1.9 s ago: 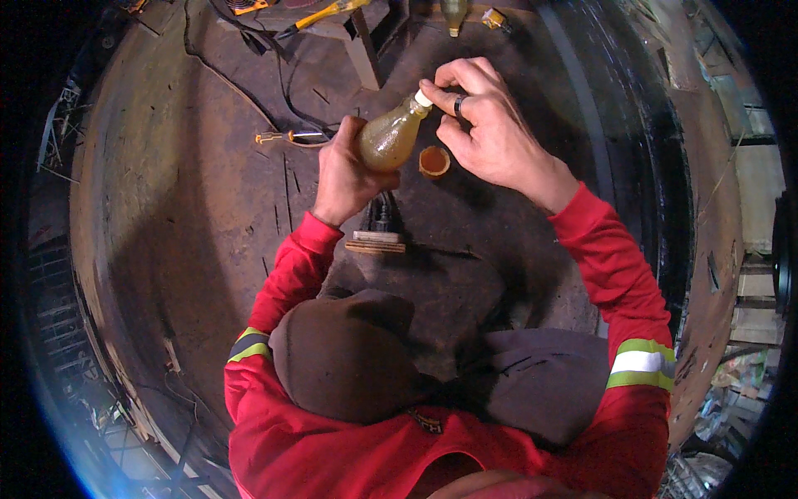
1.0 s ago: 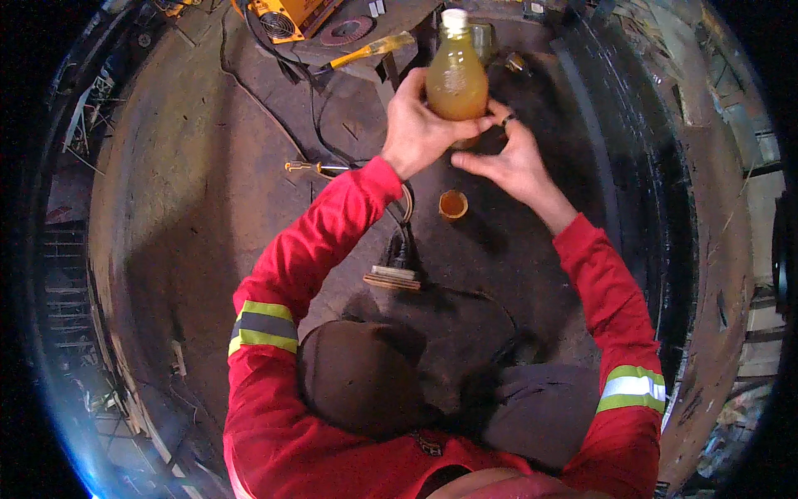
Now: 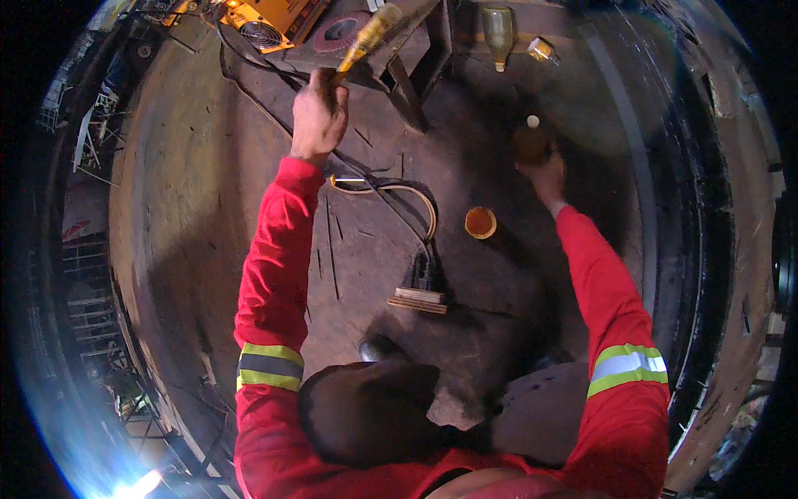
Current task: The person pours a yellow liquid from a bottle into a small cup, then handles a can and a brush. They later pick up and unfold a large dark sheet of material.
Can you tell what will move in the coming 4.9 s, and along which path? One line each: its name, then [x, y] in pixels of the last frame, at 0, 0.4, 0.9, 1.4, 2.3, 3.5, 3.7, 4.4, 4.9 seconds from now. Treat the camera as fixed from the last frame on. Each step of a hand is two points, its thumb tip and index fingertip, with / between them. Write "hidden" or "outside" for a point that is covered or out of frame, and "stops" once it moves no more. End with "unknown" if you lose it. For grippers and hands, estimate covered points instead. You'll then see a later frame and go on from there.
plastic bottle of yellow liquid with white cap: [531, 141] [542, 150] hidden hidden [530, 158] stops
yellow-handled paintbrush: [363, 44] [311, 105] [306, 185] [303, 201] [305, 201] [323, 201] stops
left hand: [341, 85]/[336, 73] [306, 137]/[315, 134] [310, 227]/[311, 222] [306, 245]/[304, 237] [308, 244]/[302, 234] [321, 245]/[317, 233] [324, 245]/[319, 233] [323, 247]/[320, 236] [319, 250]/[316, 237]
right hand: [516, 164]/[539, 139] [522, 166]/[540, 147] [507, 234]/[512, 213] [482, 237]/[482, 210] [485, 240]/[490, 214] [478, 239]/[484, 211] [479, 236]/[482, 209] [471, 243]/[486, 220] [468, 239]/[486, 224]

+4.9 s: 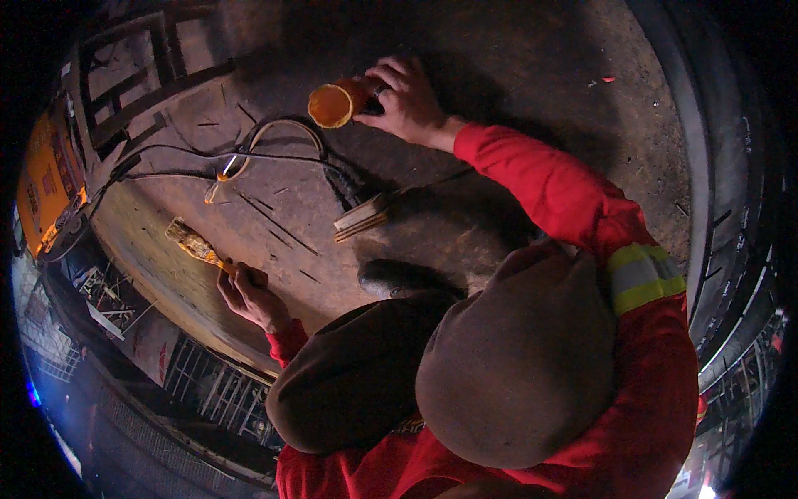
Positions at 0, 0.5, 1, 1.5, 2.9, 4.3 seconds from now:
yellow-handled paintbrush: [201, 248] [201, 253] [207, 256] [208, 255] [202, 394] [153, 376]
left hand: [239, 268]/[229, 260] [240, 274]/[233, 267] [244, 275]/[236, 267] [244, 275]/[241, 270] [237, 418]/[234, 411] [154, 377]/[162, 379]
right hand: [360, 117]/[365, 86] [354, 116]/[347, 71] [360, 110]/[345, 65] [362, 113]/[343, 66] unknown

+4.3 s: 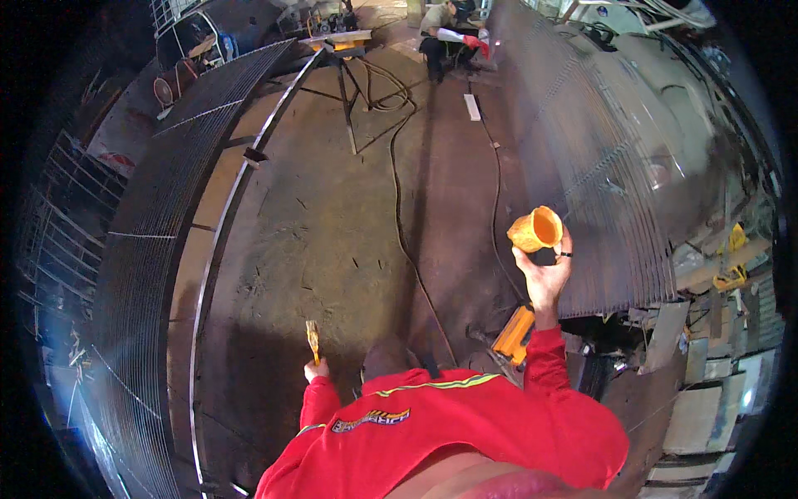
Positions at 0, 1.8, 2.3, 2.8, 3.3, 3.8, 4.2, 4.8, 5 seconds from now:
small orange-stained cup: [535, 231] outside outside outside outside outside outside outside outside
yellow-handled paintbrush: [313, 342] outside hidden hidden hidden hidden outside outside outside
left hand: [330, 355]/[325, 360] outside unknown
right hand: [520, 249]/[558, 221] outside outside outside outside outside outside outside outside

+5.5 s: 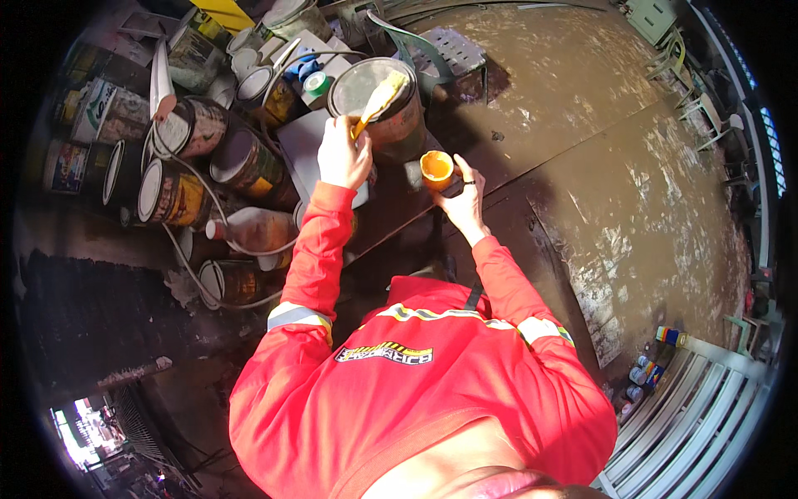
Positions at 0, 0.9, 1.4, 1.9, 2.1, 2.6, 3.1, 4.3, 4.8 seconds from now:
left hand: [363, 134]/[357, 123] [359, 131]/[338, 110] [338, 144]/[319, 130] [583, 190]/[583, 166] [617, 255]/[623, 242] [571, 251]/[569, 236] [673, 283]/[672, 276] [733, 250]/[733, 248] [738, 304]/[737, 304]
right hand: [436, 193]/[458, 157] [438, 191]/[454, 157] [502, 209]/[533, 188] [632, 277]/[662, 291] [653, 337]/[664, 351] [662, 379]/[658, 385] [711, 354]/[707, 365] unknown

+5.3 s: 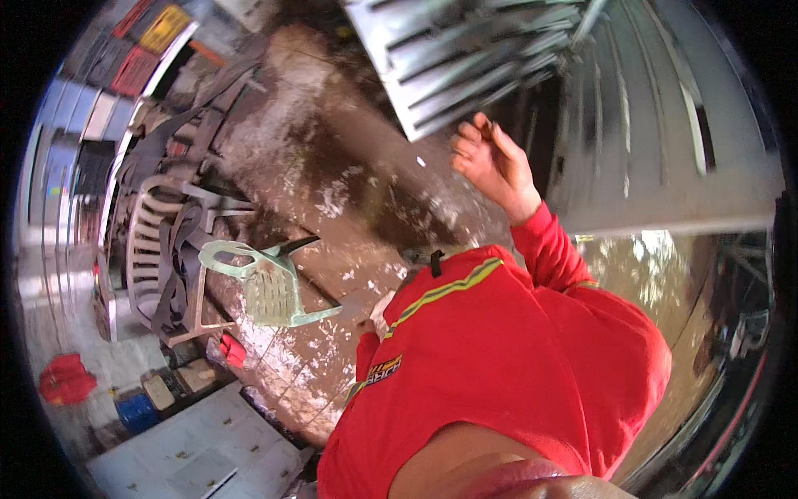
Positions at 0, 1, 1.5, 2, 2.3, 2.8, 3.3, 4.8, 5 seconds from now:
long dark rubber strip: [185, 268] [185, 268] [185, 268] [185, 268] [185, 268] [190, 250] [176, 259] [166, 184] [180, 128]
left hand: [367, 314]/[363, 313] [265, 198]/[264, 198] [244, 167]/[241, 168] [240, 186]/[241, 194] [225, 203]/[229, 211] [198, 239]/[206, 248] [191, 248]/[198, 258] [113, 111]/[107, 140] [158, 58]/[145, 93]
right hand: [500, 122]/[482, 119] outside outside [327, 83]/[334, 75] [224, 102]/[228, 102] [169, 200]/[170, 197] [171, 233]/[173, 234] unknown

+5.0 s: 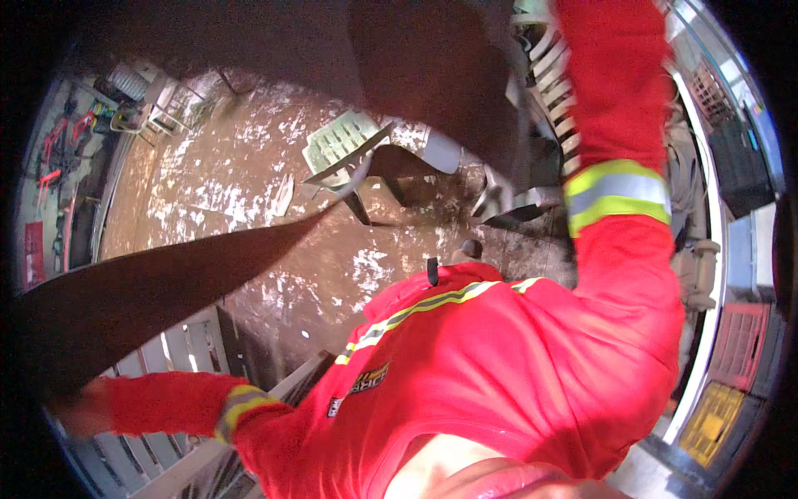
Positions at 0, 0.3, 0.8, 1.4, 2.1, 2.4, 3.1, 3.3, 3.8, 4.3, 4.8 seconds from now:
long dark rubber strip: [187, 274] [169, 227] [164, 227] [132, 216] [89, 233] [86, 224] [86, 251] [84, 256] [67, 248] [67, 236] [69, 237]
left hand: [89, 367]/[80, 301] [160, 376]/[160, 324] [107, 316]/[107, 305] [73, 267]/[78, 257] [61, 306]/[64, 299] [63, 303]/[68, 299] [115, 342]/[121, 342] [116, 343]/[118, 345] [71, 262]/[78, 253] [70, 242]/[72, 242] [63, 241]/[64, 240]

